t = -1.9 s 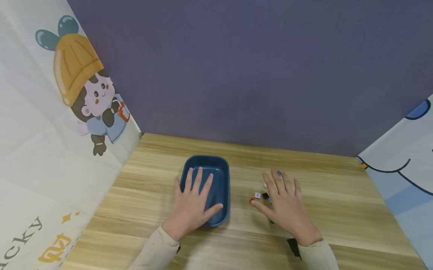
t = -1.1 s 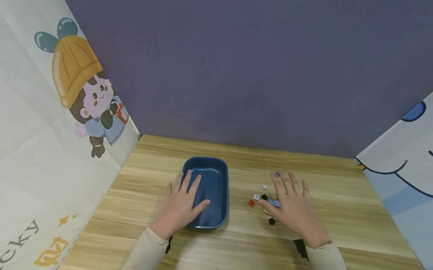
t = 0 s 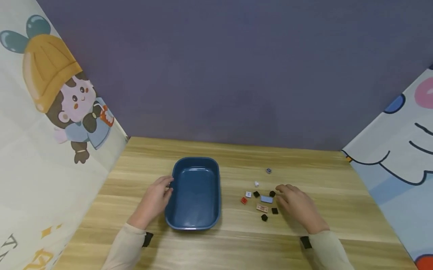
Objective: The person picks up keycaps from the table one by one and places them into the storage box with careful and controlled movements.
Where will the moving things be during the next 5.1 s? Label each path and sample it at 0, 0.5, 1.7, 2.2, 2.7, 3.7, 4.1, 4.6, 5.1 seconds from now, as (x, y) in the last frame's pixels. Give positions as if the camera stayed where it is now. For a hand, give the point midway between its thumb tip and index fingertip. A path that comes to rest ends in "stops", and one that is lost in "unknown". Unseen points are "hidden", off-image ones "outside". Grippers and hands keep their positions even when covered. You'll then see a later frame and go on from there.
black keycap: (272, 194) (272, 193) (230, 184) (213, 188) (183, 198) stops
gray keycap: (269, 171) (269, 171) (269, 171) (269, 171) (269, 171) (269, 171) (268, 170) (268, 170) (255, 171)
right hand: (279, 195) (276, 195) (233, 186) (214, 189) (221, 187) (272, 171) (273, 175) (272, 175) (259, 175)

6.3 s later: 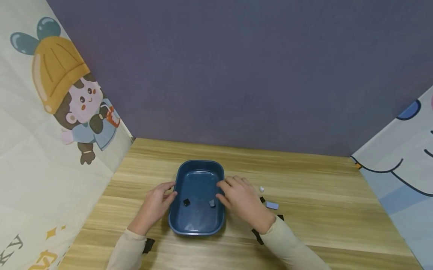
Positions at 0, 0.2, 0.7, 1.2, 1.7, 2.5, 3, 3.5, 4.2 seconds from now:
long light blue keycap: (272, 205) (272, 205) (272, 205) (272, 205) (274, 200) (274, 200) (268, 195) (238, 190) (216, 197)
right hand: (219, 193) (225, 193) (254, 197) (279, 203) (281, 204) (281, 203) (275, 198) (246, 192) (223, 197)

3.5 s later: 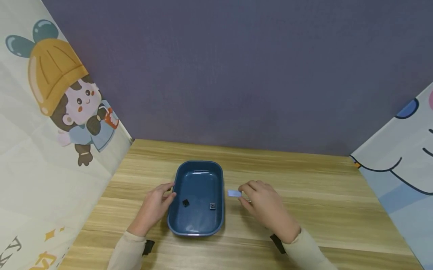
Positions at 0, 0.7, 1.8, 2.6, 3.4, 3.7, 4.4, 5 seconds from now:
long light blue keycap: (234, 194) (211, 200) (206, 214) stops
black keycap: (260, 201) (260, 201) (260, 201) (261, 200) (257, 196) (246, 191) (218, 198) (211, 223)
right hand: (241, 197) (218, 201) (263, 200) (264, 202) (261, 199) (249, 195) (220, 202) (226, 198)

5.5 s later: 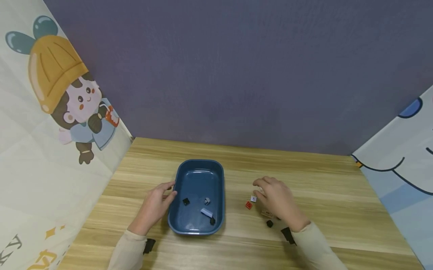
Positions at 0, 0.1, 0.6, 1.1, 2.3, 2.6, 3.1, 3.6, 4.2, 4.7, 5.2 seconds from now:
small white keycap: (262, 188) (262, 188) (262, 188) (261, 187) (222, 188) (218, 190) (216, 198) stops
right hand: (256, 191) (259, 191) (265, 191) (263, 191) (224, 190) (218, 192) (233, 188) (254, 197) (257, 202) (257, 202) (253, 198)

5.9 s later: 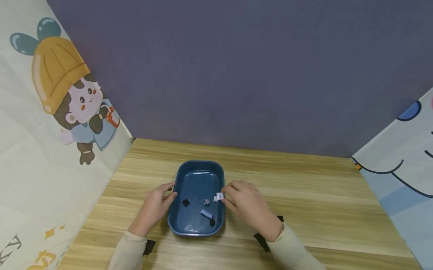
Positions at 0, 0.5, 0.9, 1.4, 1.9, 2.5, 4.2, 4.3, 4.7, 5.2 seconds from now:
white square keycap with center marking: (220, 196) (200, 203) stops
long beige keycap: hidden hidden hidden (267, 215) (267, 215) (267, 215) (222, 192) (221, 192) (214, 201) (214, 201)
right hand: (224, 198) (224, 196) (247, 197) (276, 208) (277, 219) (275, 219) (229, 195) (228, 195) (227, 194) (251, 195)

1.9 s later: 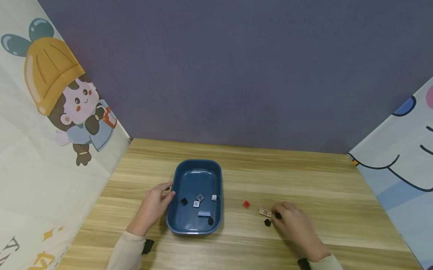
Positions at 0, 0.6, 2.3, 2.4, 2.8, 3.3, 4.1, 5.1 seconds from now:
long beige keycap: (265, 212) (265, 212) (219, 191) (218, 190) (211, 199) stops
right hand: (274, 216) (273, 216) (226, 193) (225, 193) (224, 193) (248, 193) (252, 202) (250, 203)

